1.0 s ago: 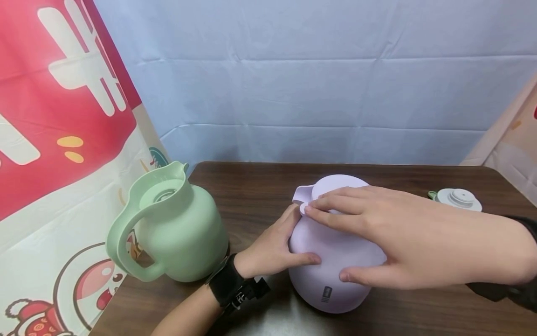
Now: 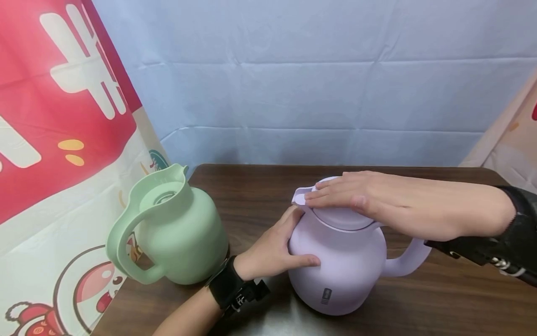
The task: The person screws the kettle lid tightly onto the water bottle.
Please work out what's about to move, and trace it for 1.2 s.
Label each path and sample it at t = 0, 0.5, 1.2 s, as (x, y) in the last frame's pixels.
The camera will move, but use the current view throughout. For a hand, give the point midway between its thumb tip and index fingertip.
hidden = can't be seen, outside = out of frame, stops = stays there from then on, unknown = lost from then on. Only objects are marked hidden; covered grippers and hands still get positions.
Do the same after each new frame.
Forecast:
right hand: (338, 203) (331, 196) (334, 187)

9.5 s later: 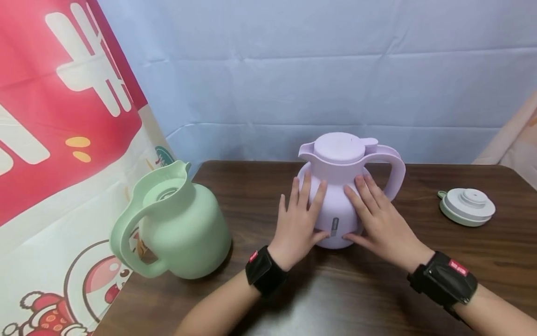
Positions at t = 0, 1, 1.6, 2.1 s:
purple thermos kettle: (336, 197) (327, 153) stops
purple kettle lid: (340, 147) (329, 109) stops
left hand: (333, 210) (327, 158) stops
right hand: (352, 213) (340, 163) (338, 158) (338, 157)

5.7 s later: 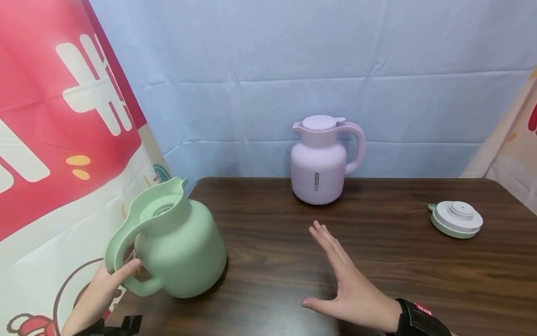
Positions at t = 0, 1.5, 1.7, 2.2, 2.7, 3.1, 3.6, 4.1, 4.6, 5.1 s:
green thermos kettle: (176, 244) (250, 250) (273, 253) (309, 253) (322, 253) (325, 252) (326, 251) (328, 251) (328, 254) (332, 254)
left hand: (142, 242) (230, 253) (247, 246) (290, 240) (313, 251) (323, 270) (331, 283) (318, 258) (305, 195) (308, 196)
right hand: (313, 265) (315, 277) (315, 278) (320, 277) (321, 275) (326, 274) (332, 267) (347, 263) (356, 267) (374, 263)

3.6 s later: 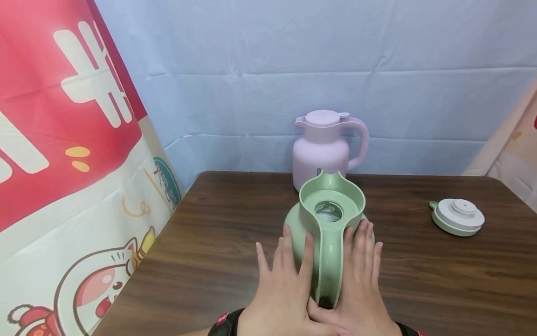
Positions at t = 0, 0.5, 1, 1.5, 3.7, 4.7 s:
green thermos kettle: (328, 248) (330, 248) (330, 251) (334, 251) (332, 261) (333, 260)
left hand: (333, 280) (321, 255) (308, 192) (311, 192) (333, 238) (334, 238)
right hand: (335, 264) (350, 260) (359, 264) (377, 260) unknown

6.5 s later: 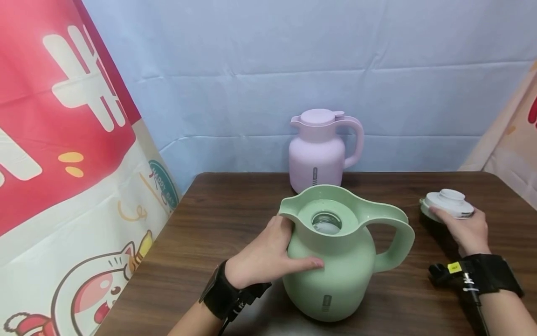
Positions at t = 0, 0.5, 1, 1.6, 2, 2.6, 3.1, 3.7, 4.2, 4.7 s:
green and white kettle lid: (448, 205) (447, 193) (460, 177) (405, 172) (336, 193) (321, 203) (319, 203) (318, 202) (318, 202) (309, 203)
right hand: (453, 206) (469, 188) (490, 170) (425, 161) (347, 186) (324, 210) (326, 209) (354, 198) (365, 204) (355, 217)

